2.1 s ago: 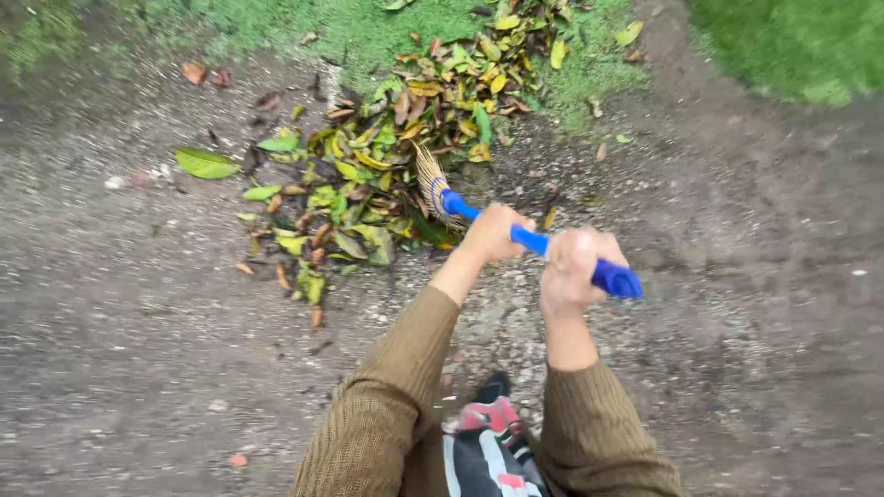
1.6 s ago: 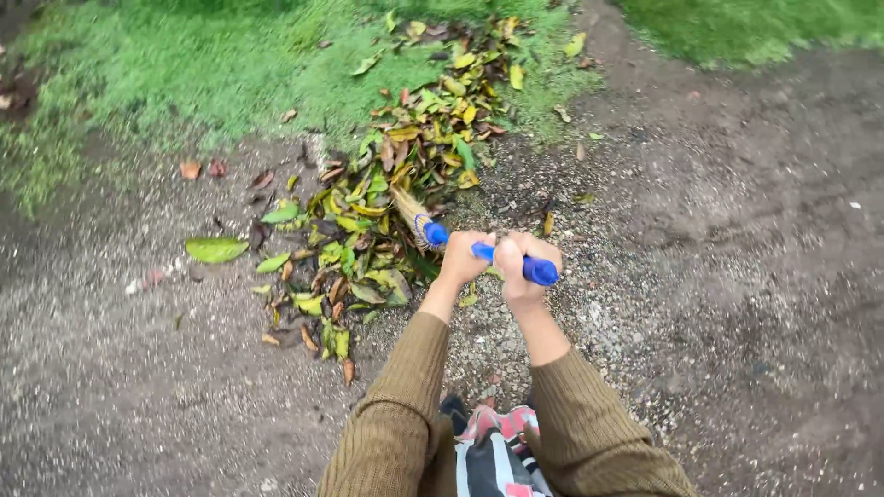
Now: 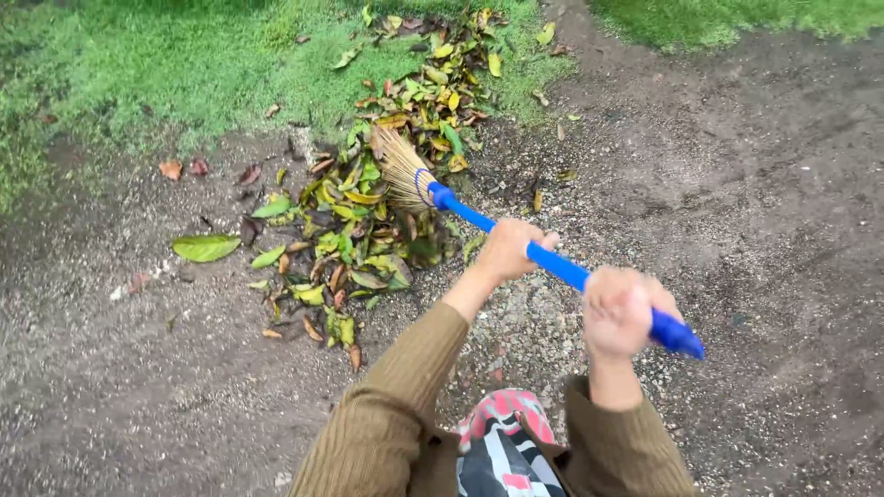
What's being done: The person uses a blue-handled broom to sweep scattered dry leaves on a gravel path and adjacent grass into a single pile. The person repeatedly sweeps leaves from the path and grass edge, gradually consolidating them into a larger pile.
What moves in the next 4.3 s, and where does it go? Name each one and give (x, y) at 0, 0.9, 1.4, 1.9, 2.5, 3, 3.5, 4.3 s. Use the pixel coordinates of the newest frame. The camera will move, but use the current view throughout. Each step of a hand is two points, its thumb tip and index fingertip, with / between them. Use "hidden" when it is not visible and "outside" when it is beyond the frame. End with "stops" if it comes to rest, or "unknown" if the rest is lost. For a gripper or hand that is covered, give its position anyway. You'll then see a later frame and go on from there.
blue-handled straw broom: (497, 229) (465, 260) (465, 299) (452, 284) (443, 286) (334, 302) (339, 299) (308, 357)
pile of dry leaves: (373, 193) (310, 200) (307, 212) (310, 208) (327, 210) (277, 222) (244, 237) (195, 252)
left hand: (547, 254)/(533, 254) (523, 301)/(520, 297) (518, 323)/(514, 323) (492, 303)/(480, 305) (491, 293)/(472, 303) (392, 308)/(385, 310) (388, 315)/(392, 307) (363, 373)/(365, 366)
right hand: (628, 286)/(621, 317) (635, 338)/(617, 354) (533, 332)/(529, 361) (457, 331)/(456, 352) (463, 338)/(468, 355) (360, 332)/(362, 341) (304, 333)/(310, 357) (259, 393)/(270, 407)

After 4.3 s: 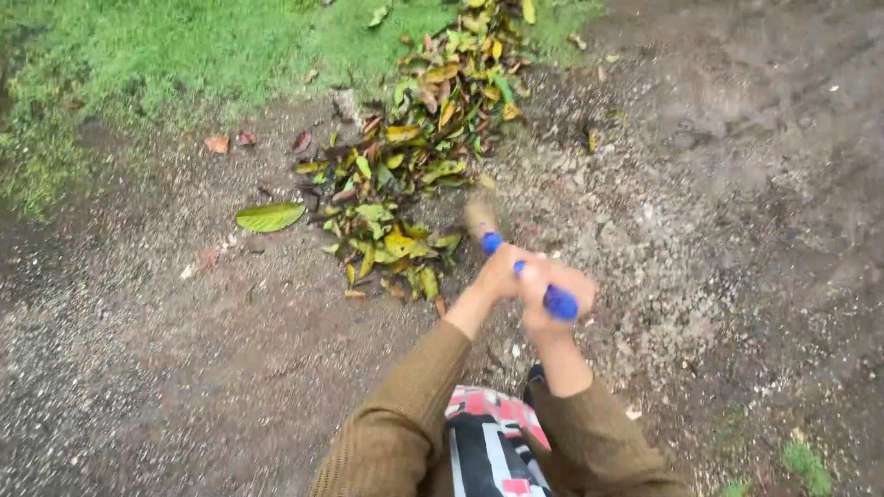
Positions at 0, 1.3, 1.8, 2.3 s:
blue-handled straw broom: (508, 258) (516, 319) (404, 353) (423, 365)
pile of dry leaves: (407, 159) (385, 251) (328, 254) (341, 254)
left hand: (535, 281)/(534, 275) (569, 310)/(549, 327) (459, 348)/(452, 348) (469, 366)/(458, 365)
right hand: (520, 272)/(525, 287) (626, 401)/(622, 420) (465, 409)/(464, 418) (421, 422)/(417, 441)

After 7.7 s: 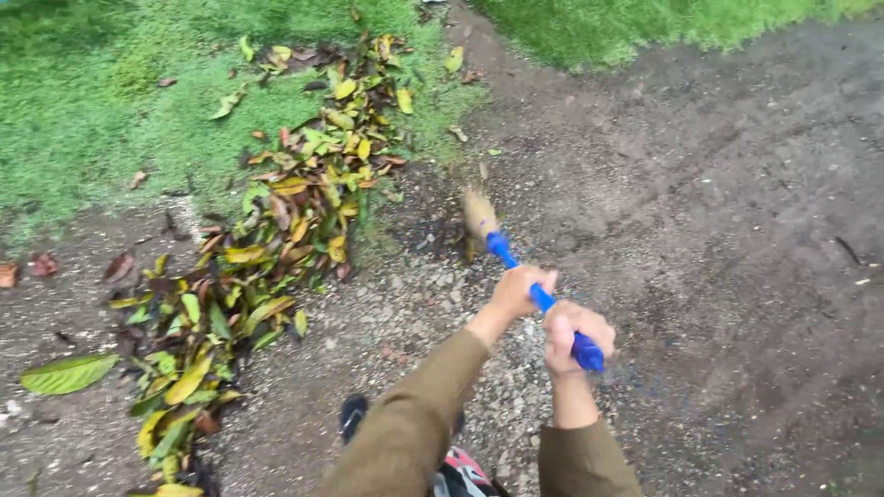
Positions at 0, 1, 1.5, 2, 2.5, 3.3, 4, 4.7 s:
blue-handled straw broom: (519, 273) (544, 258) (525, 234) (574, 196) (620, 194) (596, 136) (546, 96) (612, 34)
left hand: (555, 287)/(543, 290) (582, 286)/(570, 283) (570, 240)/(551, 263) (626, 205)/(604, 232) (649, 226)/(640, 227) (624, 156)/(614, 166) (569, 119)/(559, 132) (632, 44)/(623, 73)
right hand: (568, 327)/(563, 339) (696, 280)/(675, 305) (627, 255)/(622, 277) (776, 239)/(763, 269) (737, 206)/(726, 221) (660, 148)/(651, 171) (623, 85)/(616, 114) (695, 30)/(691, 55)

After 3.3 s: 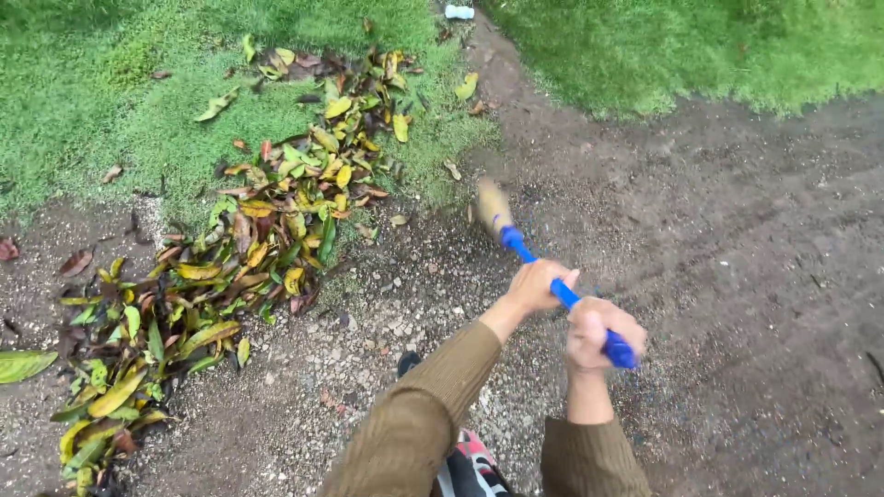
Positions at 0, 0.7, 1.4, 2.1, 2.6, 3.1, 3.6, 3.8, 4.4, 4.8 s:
blue-handled straw broom: (536, 265) (478, 214) (564, 157) (597, 149) (557, 147) (475, 103) (528, 17) (531, 25) (580, 27) (603, 0)
pile of dry leaves: (242, 255) (242, 255) (242, 255) (242, 255) (281, 230) (257, 203) (276, 160) (279, 179) (317, 153) (317, 153)
left hand: (572, 286)/(560, 294) (516, 231)/(503, 242) (599, 163)/(586, 191) (647, 153)/(629, 175) (593, 146)/(577, 162) (508, 116)/(497, 130) (566, 20)/(550, 56) (559, 44)/(546, 56) (594, 50)/(582, 59) (622, 26)/(606, 42)
right hand: (589, 317)/(580, 334) (538, 250)/(533, 275) (642, 198)/(637, 221) (787, 170)/(768, 180) (739, 117)/(716, 149) (540, 94)/(540, 125) outside/(685, 18) (611, 11)/(609, 21) outside/(654, 26) (638, 5)/(632, 26)

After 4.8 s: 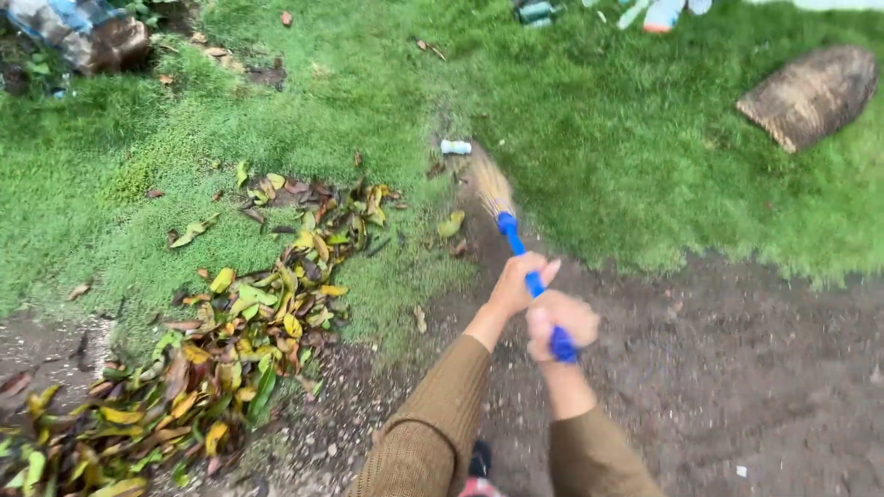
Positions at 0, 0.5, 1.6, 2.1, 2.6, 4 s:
blue-handled straw broom: (522, 258) (496, 260) (381, 263) (386, 276) (417, 305) (305, 353)
pile of dry leaves: (221, 352) (221, 352) (151, 378) (135, 394) (179, 382) (179, 382)
left hand: (558, 269)/(541, 281) (547, 263)/(527, 284) (439, 263)/(427, 286) (453, 275)/(441, 285) (465, 299)/(458, 307) (360, 330)/(352, 352)
right hand: (536, 308)/(538, 317) (600, 337)/(601, 360) (443, 329)/(440, 354) (532, 307)/(522, 327) (495, 301)/(495, 329) (322, 379)/(331, 402)

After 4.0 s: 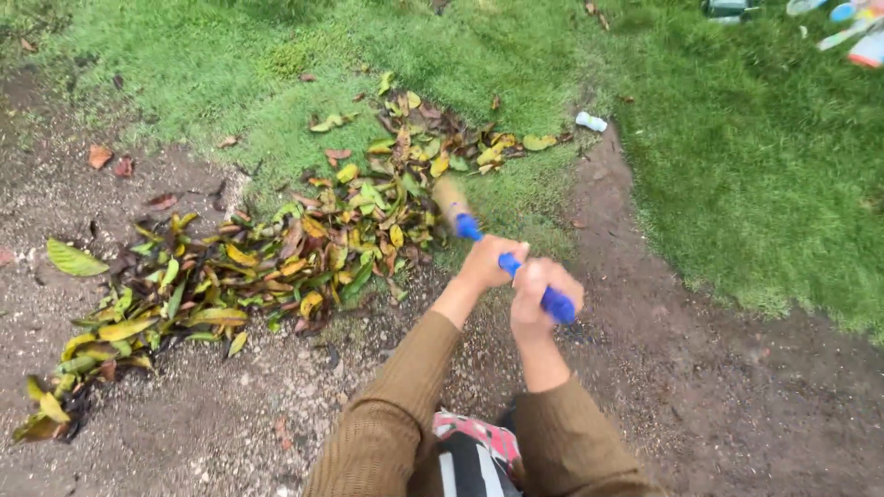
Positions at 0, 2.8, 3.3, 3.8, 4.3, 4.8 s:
blue-handled straw broom: (489, 246) (678, 80) (677, 120) (722, 106) (750, 103) (718, 96)
pile of dry leaves: (283, 248) (472, 100) (394, 181) stops
left hand: (529, 247)/(511, 263) (713, 90)/(697, 119) (723, 121)/(706, 134) (762, 99)/(746, 123) (790, 112)/(767, 133) (742, 119)/(716, 145)
right hand: (524, 267)/(519, 291) outside/(874, 114) (729, 165)/(730, 172) (812, 156)/(796, 172) outside/(875, 168) (852, 100)/(827, 119)

